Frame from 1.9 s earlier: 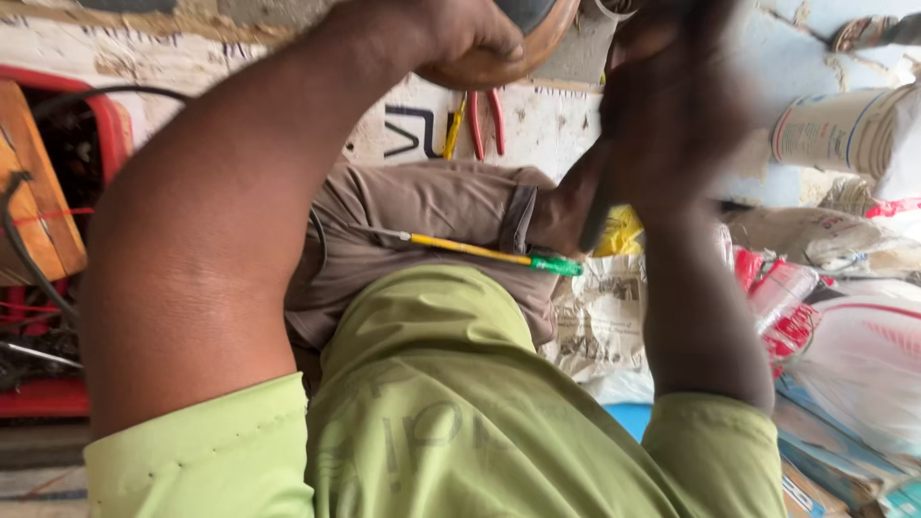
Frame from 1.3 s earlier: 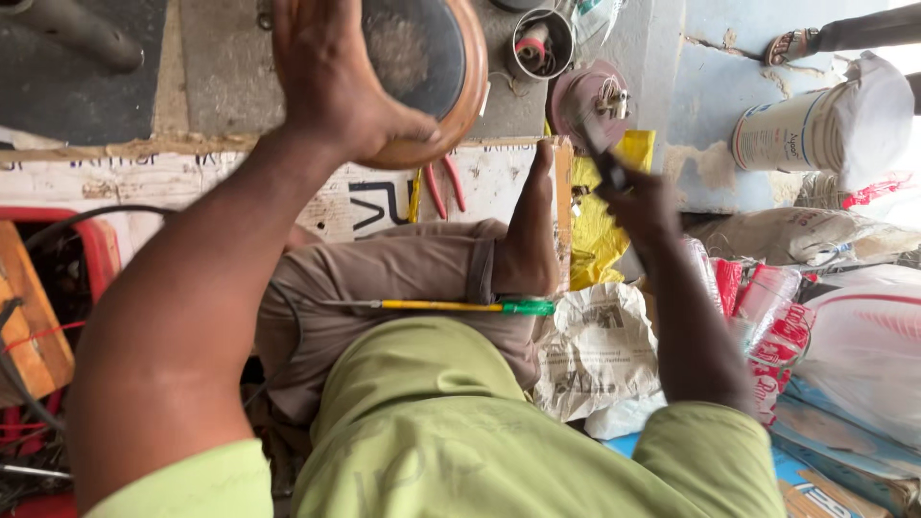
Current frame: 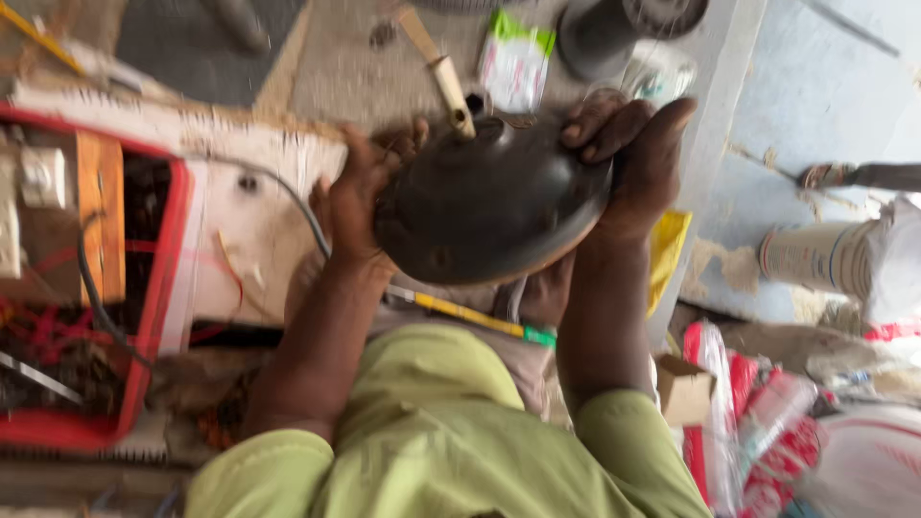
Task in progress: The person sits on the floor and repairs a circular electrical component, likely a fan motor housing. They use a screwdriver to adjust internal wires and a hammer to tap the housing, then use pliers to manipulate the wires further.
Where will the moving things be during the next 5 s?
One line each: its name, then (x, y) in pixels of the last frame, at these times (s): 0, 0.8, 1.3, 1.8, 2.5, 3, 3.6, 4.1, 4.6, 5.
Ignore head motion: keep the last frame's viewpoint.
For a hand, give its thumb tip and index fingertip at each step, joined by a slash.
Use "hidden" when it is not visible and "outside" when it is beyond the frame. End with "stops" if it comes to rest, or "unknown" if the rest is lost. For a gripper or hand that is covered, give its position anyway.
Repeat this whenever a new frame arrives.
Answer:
round dark fan motor housing: (494, 199) (409, 210) (412, 207) (412, 214) (416, 215) (415, 210) (418, 224) (416, 219) (418, 221) (412, 179)
left hand: (351, 143)/(416, 149) (390, 166)/(318, 176) (407, 176)/(328, 177) (402, 186)/(316, 184) (414, 191)/(366, 199) (414, 185)/(369, 197) (411, 200)/(310, 196) (412, 203)/(312, 196) (398, 176)/(312, 183) (394, 156)/(363, 153)
right hand: (690, 112)/(604, 154) (442, 166)/(428, 168) unknown

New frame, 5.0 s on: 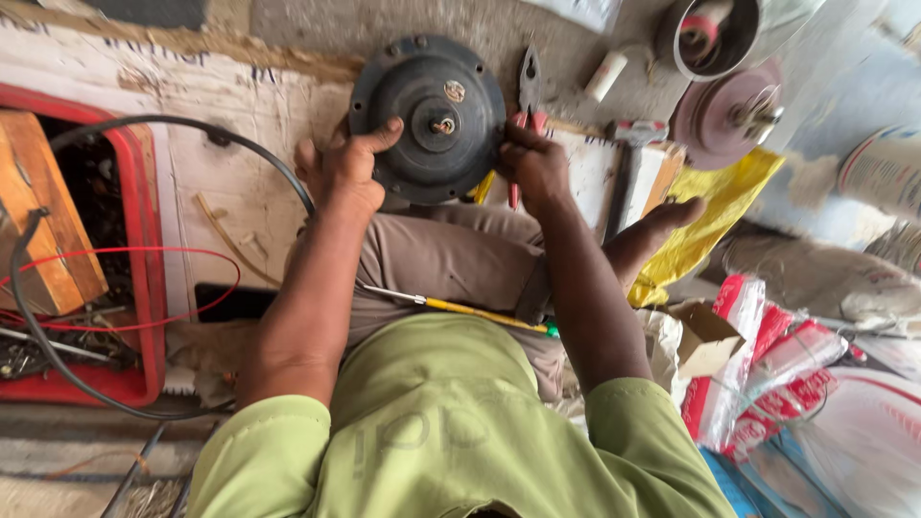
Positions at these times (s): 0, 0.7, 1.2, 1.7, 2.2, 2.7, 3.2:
round dark fan motor housing: (429, 121) (422, 132) (406, 137) (345, 280) (320, 335) (321, 289) (366, 251)
small yellow screwdriver: (485, 184) (512, 152) (512, 132) (467, 210) (444, 261) (455, 231) (490, 190)
left hand: (404, 100)/(364, 79) (359, 86)/(340, 91) (379, 122)/(341, 103) (274, 305)/(228, 278) (234, 391)/(186, 336) (181, 313)/(197, 292) (267, 283)/(276, 250)
right hand: (498, 120)/(493, 99) (497, 162)/(497, 156) (470, 142)/(468, 125) (426, 229)/(402, 216) (415, 279)/(401, 272) (423, 245)/(399, 219) (446, 206)/(431, 183)

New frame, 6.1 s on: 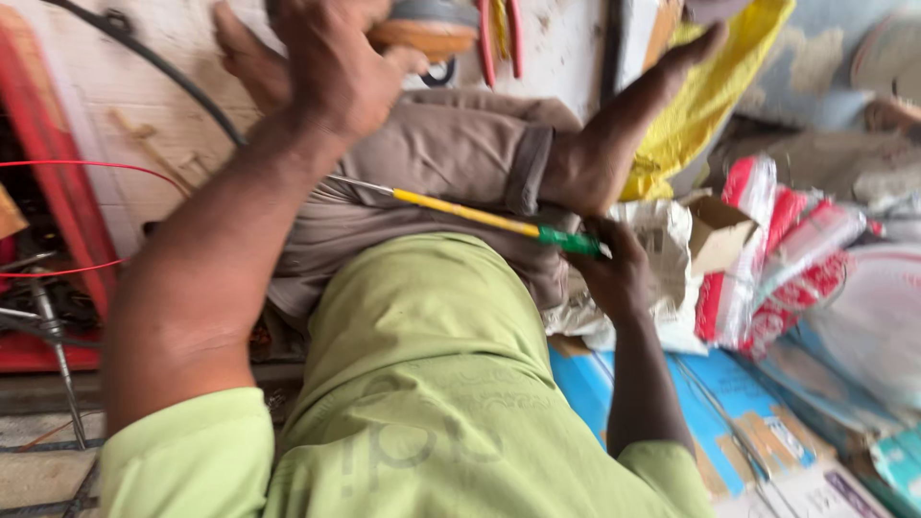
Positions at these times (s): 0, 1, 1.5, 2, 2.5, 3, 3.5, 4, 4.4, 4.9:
round dark fan motor housing: hidden (410, 6) (405, 1) outside outside outside outside (393, 27) (375, 29) (372, 46)
long screwdriver with green handle and yellow shaft: (475, 216) outside outside outside outside outside (542, 137) (503, 203) (487, 230) (492, 230)
right hand: (566, 255)/(584, 226) (891, 91)/outside (866, 43)/outside outside unknown

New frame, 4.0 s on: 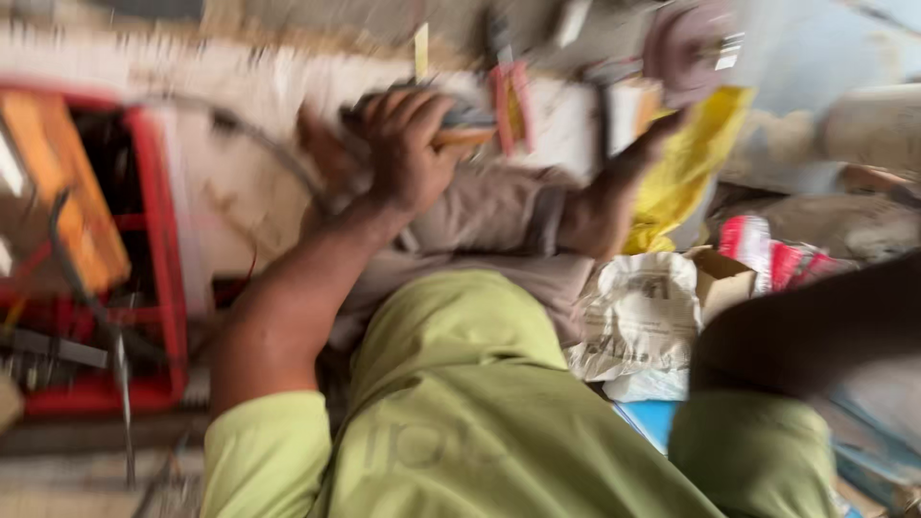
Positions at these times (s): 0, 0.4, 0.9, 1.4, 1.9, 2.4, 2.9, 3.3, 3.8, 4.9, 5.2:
round dark fan motor housing: (429, 122) (416, 124) (414, 136) (422, 139) (413, 125) (418, 151) (423, 162) (436, 177) (430, 168) (429, 155) (428, 149)
long screwdriver with green handle and yellow shaft: (516, 243) (503, 273) stops
left hand: (455, 139)/(448, 102) (466, 176)/(445, 126) (464, 192)/(449, 162) (464, 185)/(441, 146) (460, 186)/(434, 136) (460, 204)/(430, 149) (350, 136)/(349, 137) (352, 144)/(343, 187) (350, 141)/(344, 166) (372, 108)/(365, 113) (363, 114)/(361, 116)
right hand: (888, 191)/(915, 124) (497, 281)/(487, 255) (538, 170)/(530, 161) (530, 161)/(523, 151) (525, 151)/(514, 150) (493, 143)/(479, 145) (496, 143)/(484, 147) (486, 135)/(488, 135) (489, 152)/(480, 142) (497, 155)/(509, 143) (498, 151)/(490, 139)

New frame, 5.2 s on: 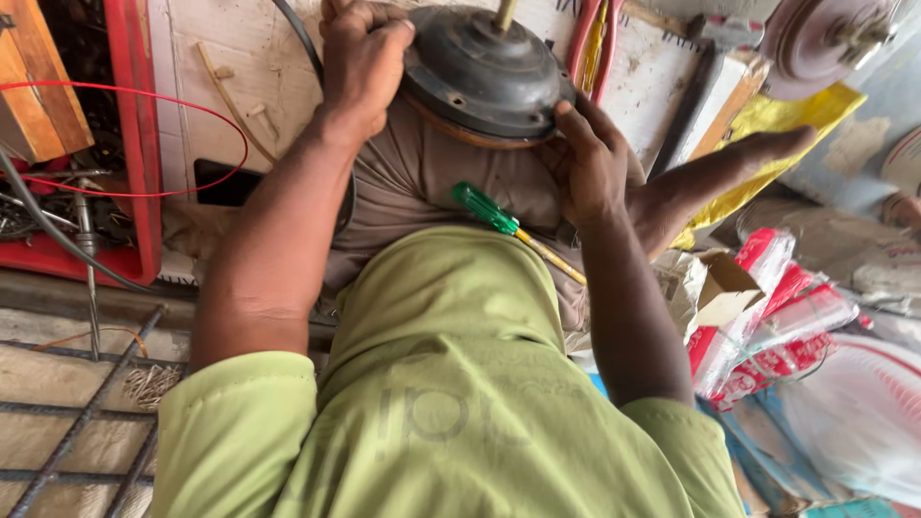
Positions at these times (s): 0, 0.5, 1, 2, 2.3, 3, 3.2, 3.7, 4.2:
round dark fan motor housing: (482, 75) (486, 82) (485, 90) (511, 35) (521, 36) (549, 44) (549, 45) (541, 40) (546, 53)
small yellow screwdriver: (593, 50) (593, 50) hidden hidden (596, 54) (640, 130) (625, 109) (610, 82) (660, 143)
left hand: (416, 6)/(411, 6) (417, 18)/(418, 28) (419, 40)/(398, 32) (489, 88)/(478, 14) (516, 90)/(510, 19) (579, 108)/(583, 35) (587, 106)/(592, 45) (606, 96)/(599, 38) (581, 112)/(589, 58)
right hand: (564, 105)/(556, 82) (572, 106)/(550, 106) (572, 105)/(553, 107) (599, 29)/(607, 14) (580, 42)/(609, 15) (643, 148)/(641, 118) (636, 128)/(635, 102) (648, 100)/(617, 71) (655, 171)/(653, 123)

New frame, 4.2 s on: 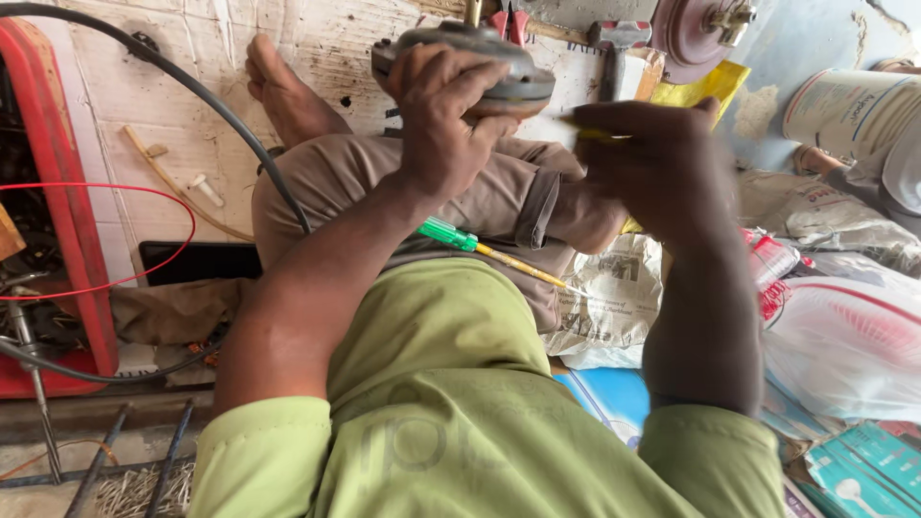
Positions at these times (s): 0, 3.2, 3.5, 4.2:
round dark fan motor housing: (468, 72) (386, 98) (410, 23) (417, 50)
small yellow screwdriver: (587, 132) (585, 69) stops
right hand: (589, 158)/(577, 116) (475, 69)/(460, 74) outside (499, 50)/(492, 36)

